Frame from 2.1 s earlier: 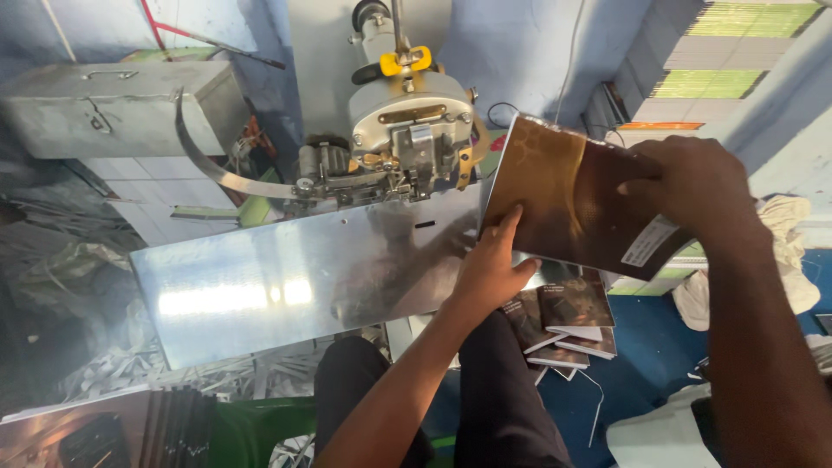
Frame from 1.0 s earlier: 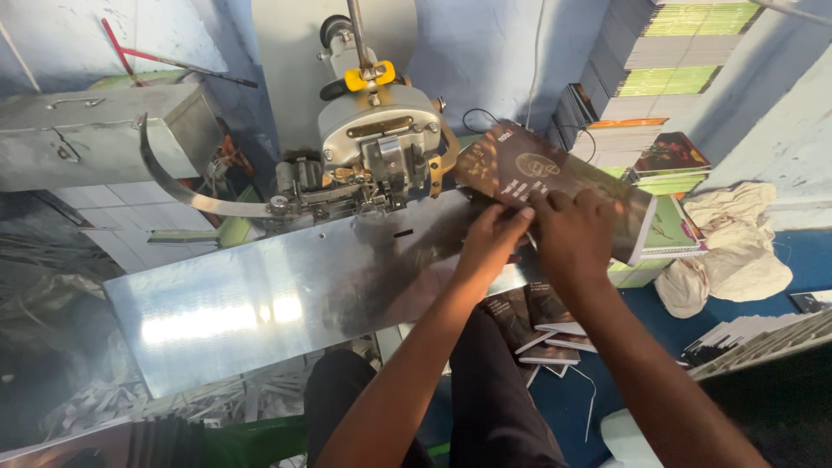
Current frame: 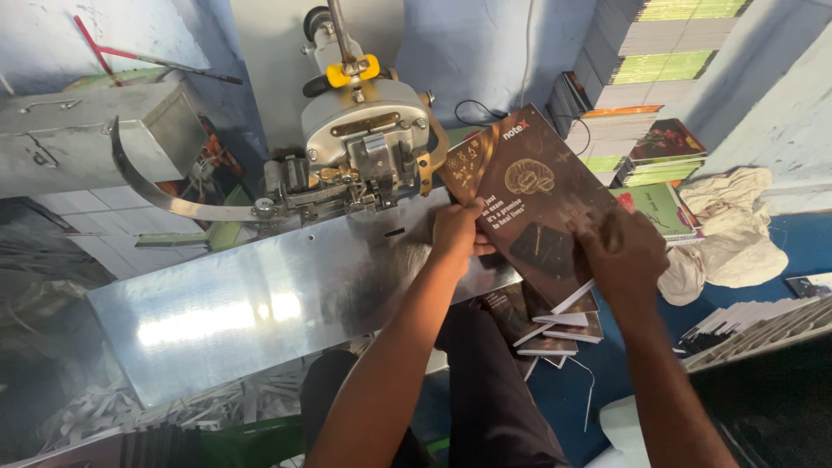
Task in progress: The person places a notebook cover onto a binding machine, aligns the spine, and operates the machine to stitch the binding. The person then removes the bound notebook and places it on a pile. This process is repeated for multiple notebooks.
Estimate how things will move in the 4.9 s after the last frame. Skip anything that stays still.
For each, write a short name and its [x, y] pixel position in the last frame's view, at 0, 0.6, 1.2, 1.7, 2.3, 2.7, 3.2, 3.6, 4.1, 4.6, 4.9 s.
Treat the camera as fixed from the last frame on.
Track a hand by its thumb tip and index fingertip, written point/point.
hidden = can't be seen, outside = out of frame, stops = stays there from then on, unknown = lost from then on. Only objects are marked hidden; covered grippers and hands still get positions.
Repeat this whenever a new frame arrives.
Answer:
brown noteX notebook: [536, 208] [543, 216] [611, 189] [636, 189] [574, 283] stops
left hand: [480, 198]/[489, 211] [478, 204]/[486, 216] [494, 223]/[487, 223] [488, 228]/[482, 225] [485, 230]/[481, 227] [486, 229]/[481, 226] [497, 241]/[485, 222] [449, 258]/[430, 226] [407, 271]/[391, 238] [383, 280]/[361, 241] [372, 282]/[350, 244]
right hand: [580, 231]/[608, 219] [601, 267]/[601, 257] [657, 259]/[662, 246] [671, 251]/[678, 239] [618, 271]/[612, 285] [643, 227]/[639, 234] [535, 200]/[546, 174] [474, 232]/[479, 191] [440, 243]/[440, 203] [404, 250]/[391, 224] [387, 259]/[373, 230]

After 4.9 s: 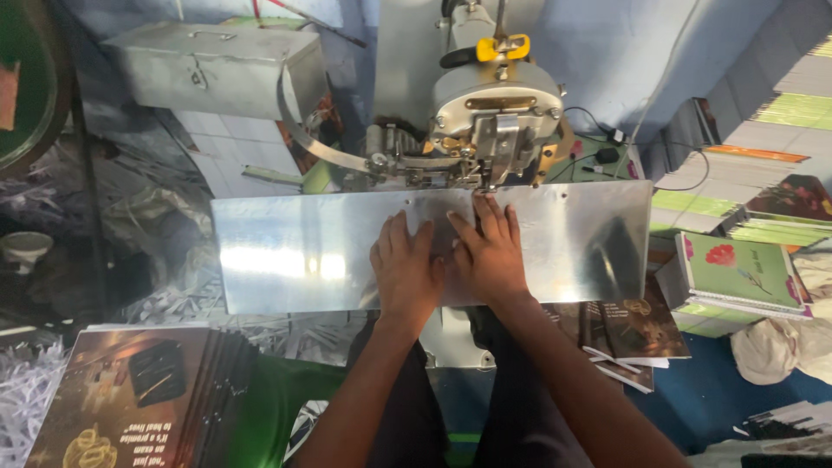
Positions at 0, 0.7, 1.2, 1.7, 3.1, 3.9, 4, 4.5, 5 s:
brown noteX notebook: [123, 408] [123, 408] [123, 408] [123, 408] [101, 458] [97, 372] [160, 342] [314, 306] [351, 287]
left hand: [439, 262]/[429, 220] [412, 261]/[394, 221] [322, 279]/[292, 241] [235, 334]/[187, 307] [205, 357]/[190, 333] [250, 295]/[244, 259] [282, 294]/[279, 254] [388, 325]/[391, 286] [388, 284]/[383, 264]
right hand: [458, 244]/[452, 213] [465, 238]/[457, 210] [464, 235]/[458, 207] [466, 238]/[460, 210] [459, 245]/[460, 205] [364, 240]/[357, 238] [381, 218]/[359, 239] [401, 256]/[395, 250] [435, 257]/[420, 240]

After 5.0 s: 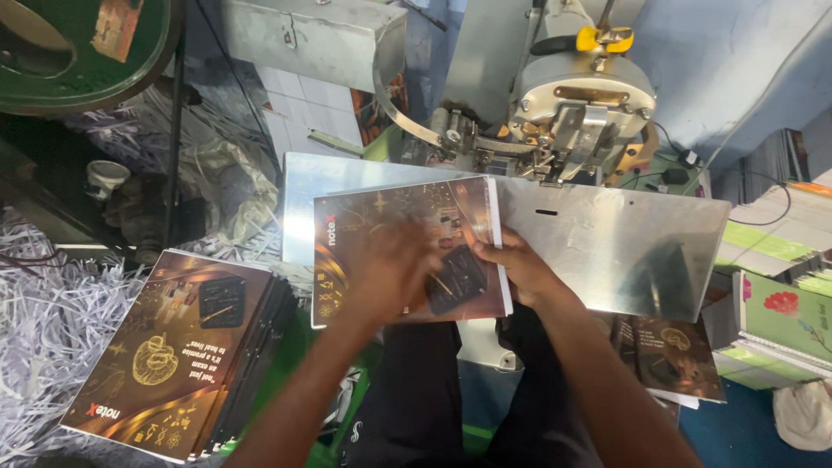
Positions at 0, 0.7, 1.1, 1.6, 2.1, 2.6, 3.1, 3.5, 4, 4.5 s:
brown noteX notebook: [410, 251] [430, 253] [431, 252] [433, 253] [438, 251] [439, 241] [433, 241] [407, 237] [363, 233] [324, 211]
left hand: [431, 263]/[429, 244] [381, 216]/[380, 183] [382, 216]/[380, 187] [385, 216]/[381, 186] [362, 219]/[347, 184] [357, 240]/[360, 240] [364, 265]/[365, 251] [335, 270]/[339, 260] [279, 264]/[282, 253] [194, 213]/[221, 215]
right hand: [479, 247]/[466, 228] [500, 252]/[493, 232] [504, 253]/[496, 239] [503, 257]/[490, 236] [509, 256]/[499, 236] [510, 248]/[499, 228] [506, 248]/[494, 225] [531, 242]/[513, 221] [471, 304]/[459, 281] [423, 278]/[413, 269]

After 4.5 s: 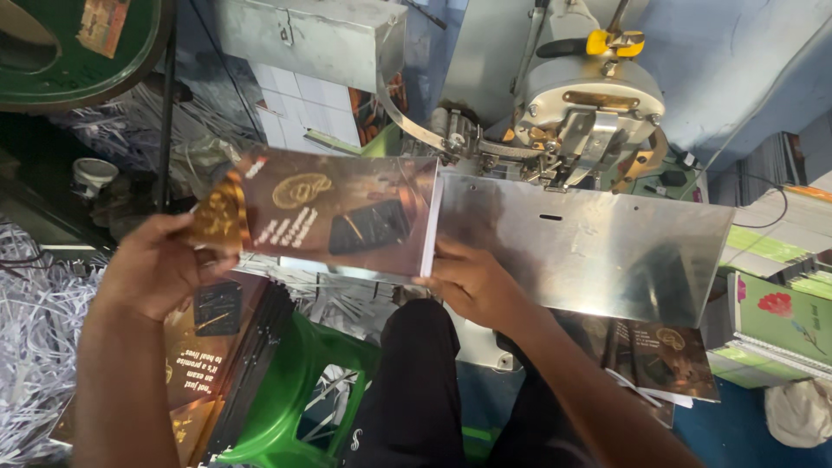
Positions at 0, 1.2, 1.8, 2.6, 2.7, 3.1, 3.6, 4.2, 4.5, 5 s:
brown noteX notebook: [322, 214] [343, 217] [359, 230] [387, 233] [391, 234] [417, 238] [458, 243] [476, 243] [481, 243] [487, 246]
left hand: [187, 216]/[215, 217] [267, 159]/[268, 156] [294, 172]/[288, 179] [326, 180]/[307, 194] [332, 180]/[317, 193] [356, 181]/[341, 199] [395, 188]/[373, 199] [415, 189]/[392, 198] [421, 188]/[399, 197] [424, 192]/[403, 200]
right hand: [424, 283]/[414, 273] [432, 198]/[425, 197] [441, 197]/[445, 214] [475, 199]/[484, 218] [481, 200]/[489, 215] [505, 202]/[514, 222] [549, 206]/[551, 219] [565, 211]/[598, 178] [572, 219]/[580, 189] [577, 221]/[585, 193]

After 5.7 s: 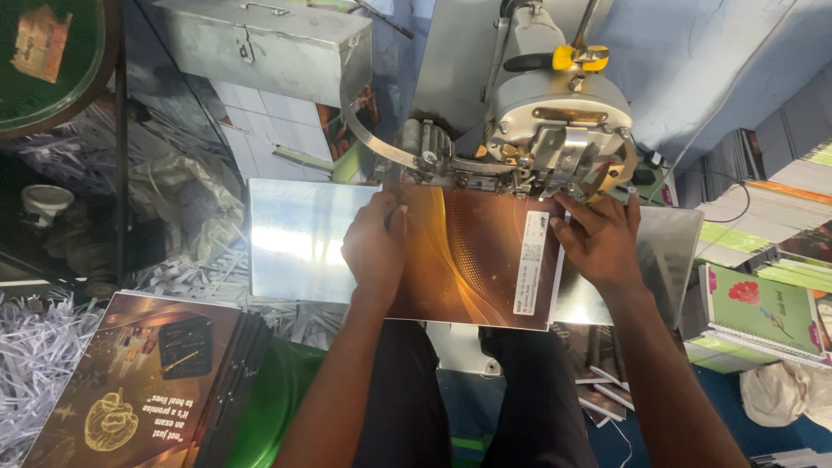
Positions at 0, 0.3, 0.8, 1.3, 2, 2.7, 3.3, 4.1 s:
brown noteX notebook: [468, 256] [478, 257] [498, 258] [516, 259] [519, 260] [537, 261] [558, 262] [584, 267]
left hand: [402, 208]/[392, 197] [406, 226]/[406, 209] [427, 228]/[427, 203] [445, 230]/[445, 203] [447, 230]/[449, 205] [462, 235]/[466, 205] [481, 236]/[485, 209] [505, 238]/[509, 212]
right hand: [555, 227]/[559, 198] [565, 227]/[571, 197] [587, 228]/[595, 203] [605, 228]/[611, 200] [607, 229]/[613, 201] [558, 218]/[566, 188] [536, 217]/[548, 197] [560, 217]/[574, 193]

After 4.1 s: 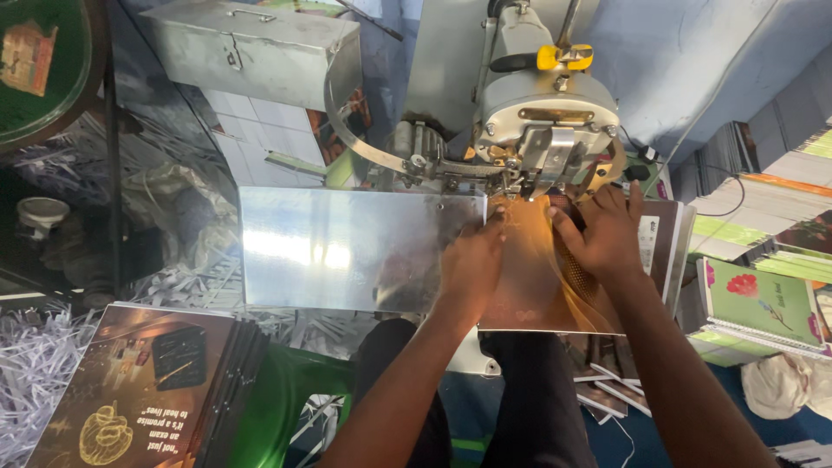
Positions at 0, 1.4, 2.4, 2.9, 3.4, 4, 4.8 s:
brown noteX notebook: [580, 265] [582, 265] [624, 267] [682, 262] [749, 227] [685, 236] [664, 250]
left hand: [500, 238]/[503, 212] [503, 250]/[504, 212] [540, 280]/[543, 230] [601, 300]/[602, 233] [714, 298]/[672, 191] [673, 258]/[658, 210] [590, 235]/[595, 248]
right hand: [554, 216]/[568, 190] [572, 235]/[586, 209] [640, 240]/[638, 189] [706, 244]/[707, 218] [802, 239]/[814, 234] [674, 273]/[685, 239] [617, 290]/[634, 264]

